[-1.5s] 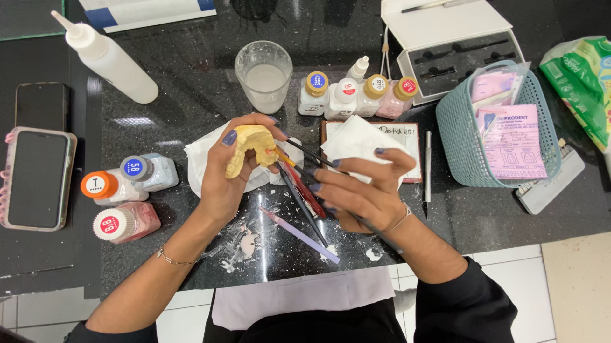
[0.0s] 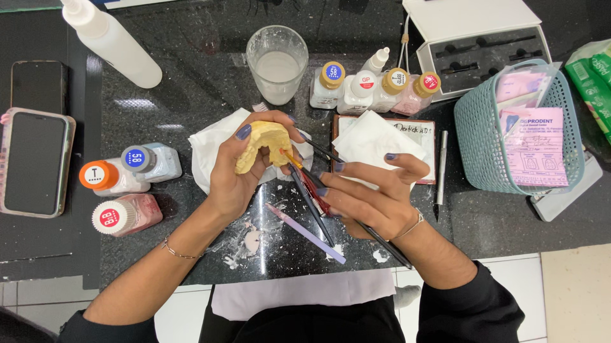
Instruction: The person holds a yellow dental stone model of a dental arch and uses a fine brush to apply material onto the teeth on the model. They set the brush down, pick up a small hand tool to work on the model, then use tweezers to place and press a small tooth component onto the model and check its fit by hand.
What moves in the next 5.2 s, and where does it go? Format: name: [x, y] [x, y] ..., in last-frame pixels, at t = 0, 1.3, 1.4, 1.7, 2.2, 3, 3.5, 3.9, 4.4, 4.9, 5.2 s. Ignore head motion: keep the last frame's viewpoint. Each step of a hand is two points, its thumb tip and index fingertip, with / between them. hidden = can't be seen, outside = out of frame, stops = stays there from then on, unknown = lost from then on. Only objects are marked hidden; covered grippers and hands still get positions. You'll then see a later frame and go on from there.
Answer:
yellow dental stone model: [264, 141] [261, 136] [262, 136] [263, 137] [265, 138] [267, 139] [263, 147] [269, 145] [275, 144] [276, 143] [282, 151]
fine black brush with orange ferrule: [346, 210] [337, 197] [339, 197] [353, 198] [354, 204] [349, 216] [383, 203] [379, 217] [352, 208] [351, 206] [367, 191]
left hand: [245, 134]/[286, 123] [242, 128]/[280, 120] [243, 125]/[281, 120] [242, 127]/[280, 120] [245, 128]/[283, 119] [248, 127]/[287, 123] [243, 128]/[302, 119] [250, 128]/[305, 124] [260, 133]/[301, 123] [260, 133]/[300, 124] [270, 145]/[306, 130]
right hand: [339, 192]/[328, 194] [333, 186]/[318, 182] [324, 185]/[317, 179] [324, 175]/[318, 170] [324, 180]/[319, 177] [319, 188]/[310, 188] [349, 191]/[341, 186] [334, 190]/[331, 191] [326, 188]/[317, 185] [322, 182]/[320, 179] [328, 171]/[332, 171]

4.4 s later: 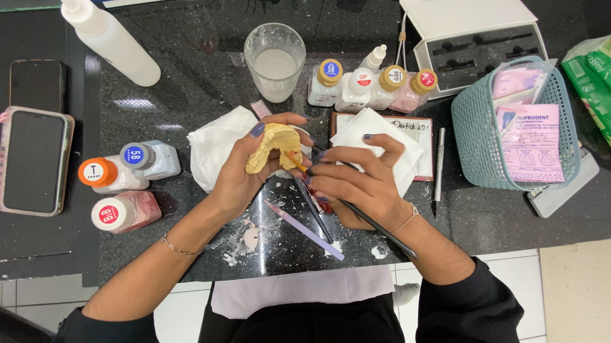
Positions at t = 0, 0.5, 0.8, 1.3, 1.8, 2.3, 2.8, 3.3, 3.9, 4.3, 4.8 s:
yellow dental stone model: [274, 142] [274, 141] [281, 149] [281, 148] [271, 141] [209, 107] [215, 110] [189, 100] [220, 110] [234, 114] [260, 128]
fine black brush with orange ferrule: [350, 206] [350, 204] [367, 188] [362, 194] [359, 198] [355, 176] [362, 117] [329, 164] [319, 171] stops
small dental crown: hidden hidden hidden hidden hidden [260, 151] [260, 151] [260, 151] [260, 151] [274, 139] [292, 123]
left hand: [258, 131]/[299, 122] [258, 131]/[298, 123] [268, 143]/[304, 128] [268, 143]/[303, 127] [252, 129]/[295, 118] [226, 115]/[194, 69] [212, 112]/[212, 88] [171, 101]/[169, 70] [197, 100]/[207, 82] [200, 103]/[225, 82] [229, 118]/[254, 98]
right hand: [325, 186]/[315, 182] [321, 180]/[319, 177] [327, 169]/[330, 168] [320, 177]/[322, 178] [330, 169]/[327, 173] [331, 153]/[326, 142] [351, 125]/[348, 128] [329, 188]/[315, 149] [283, 160]/[267, 146] [277, 156]/[268, 144] [305, 134]/[301, 120]

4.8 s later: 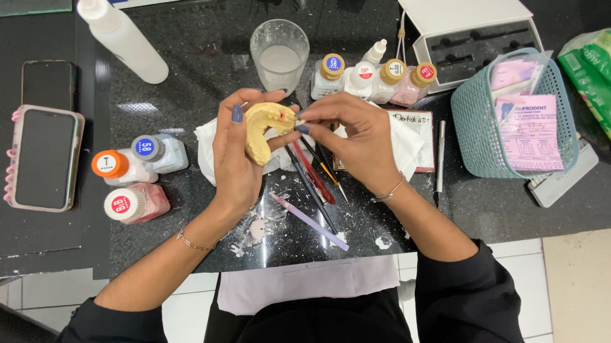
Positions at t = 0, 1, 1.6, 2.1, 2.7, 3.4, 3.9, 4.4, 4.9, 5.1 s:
yellow dental stone model: [264, 124] [276, 130] [280, 134] [281, 135] [276, 130] [269, 129] [270, 130] [276, 133] [280, 133] [283, 136]
small dental crown: [296, 118] [296, 116] [298, 118] [297, 118] [299, 122] [287, 128] [287, 130] [299, 116] [299, 120] [300, 122]
left hand: [235, 114]/[258, 95] [257, 120]/[270, 97] [262, 124]/[278, 101] [265, 124]/[281, 104] [253, 117]/[276, 102] [242, 115]/[267, 103] [242, 114]/[267, 101] [250, 118]/[273, 105] [262, 124]/[278, 107] [264, 127]/[280, 108]
right hand: [309, 130]/[305, 116] [305, 132]/[297, 113] [306, 130]/[304, 118] [305, 131]/[302, 117] [311, 132]/[304, 115] [296, 137]/[293, 124] [293, 139]/[294, 128] [310, 122]/[304, 109] [306, 128]/[305, 104] [305, 129]/[304, 108]

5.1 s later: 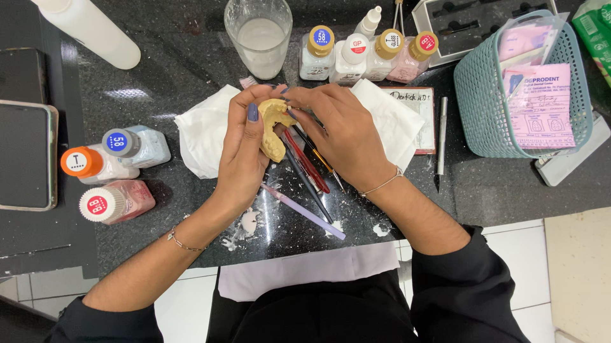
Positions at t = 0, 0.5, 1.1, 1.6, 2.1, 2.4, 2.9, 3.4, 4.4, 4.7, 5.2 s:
left hand: [251, 112]/[268, 91] [251, 109]/[265, 88] [252, 113]/[267, 90] [260, 122]/[274, 94] [244, 111]/[259, 84] [249, 111]/[266, 86] [248, 112]/[267, 90] [250, 113]/[267, 90] [247, 112]/[252, 79] [251, 116]/[257, 83] [251, 116]/[260, 82]
right hand: [295, 112]/[292, 90] [297, 114]/[293, 98] [298, 117]/[297, 106] [298, 119]/[297, 109] [302, 112]/[297, 95] [301, 118]/[292, 103] [297, 119]/[289, 100] [299, 116]/[291, 100] [299, 118]/[285, 99] [298, 115]/[292, 99] [294, 118]/[292, 103]

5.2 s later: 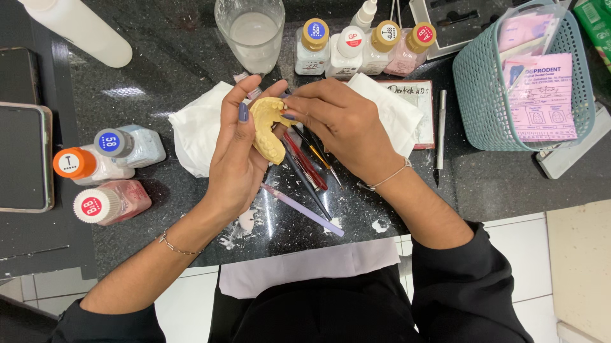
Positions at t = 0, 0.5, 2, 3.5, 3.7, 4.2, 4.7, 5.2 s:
yellow dental stone model: [268, 122] [269, 122] [255, 114] [272, 125] [273, 124] [272, 125] [277, 126] [270, 127]
small dental crown: [284, 108] [285, 106] hidden [297, 110] [295, 106] [288, 107] stops
left hand: [247, 113]/[255, 79] [248, 114]/[255, 80] [239, 101]/[251, 82] [254, 115]/[267, 94] [254, 115]/[266, 94] [250, 116]/[268, 93] [254, 118]/[269, 90] [247, 117]/[261, 90]
right hand: [291, 115]/[288, 99] [294, 111]/[292, 100] [291, 126]/[293, 114] [310, 117]/[300, 99] [312, 114]/[299, 99] [300, 110]/[300, 98] [303, 111]/[299, 99] [295, 122]/[284, 101]

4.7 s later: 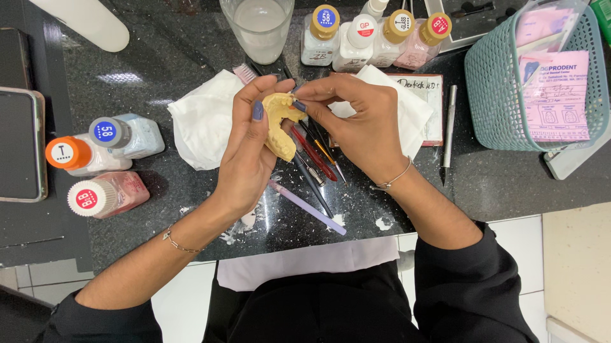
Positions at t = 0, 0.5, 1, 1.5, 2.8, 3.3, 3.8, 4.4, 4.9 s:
yellow dental stone model: [280, 118] [272, 118] [265, 115] [269, 112] [279, 118] [279, 119] [279, 121] [273, 125] [272, 122]
left hand: [256, 109]/[272, 80] [249, 108]/[263, 79] [240, 100]/[255, 74] [238, 99]/[256, 74] [260, 116]/[276, 84] [262, 120]/[278, 86] [260, 121]/[278, 86] [261, 137]/[272, 104] [255, 128]/[266, 92]
right hand: [306, 102]/[303, 90] [298, 114]/[288, 92] [294, 128]/[282, 86] [314, 111]/[303, 83] [311, 114]/[307, 100] [305, 112]/[311, 102] [305, 114]/[309, 102] [304, 119]/[305, 109] [304, 116]/[306, 103]

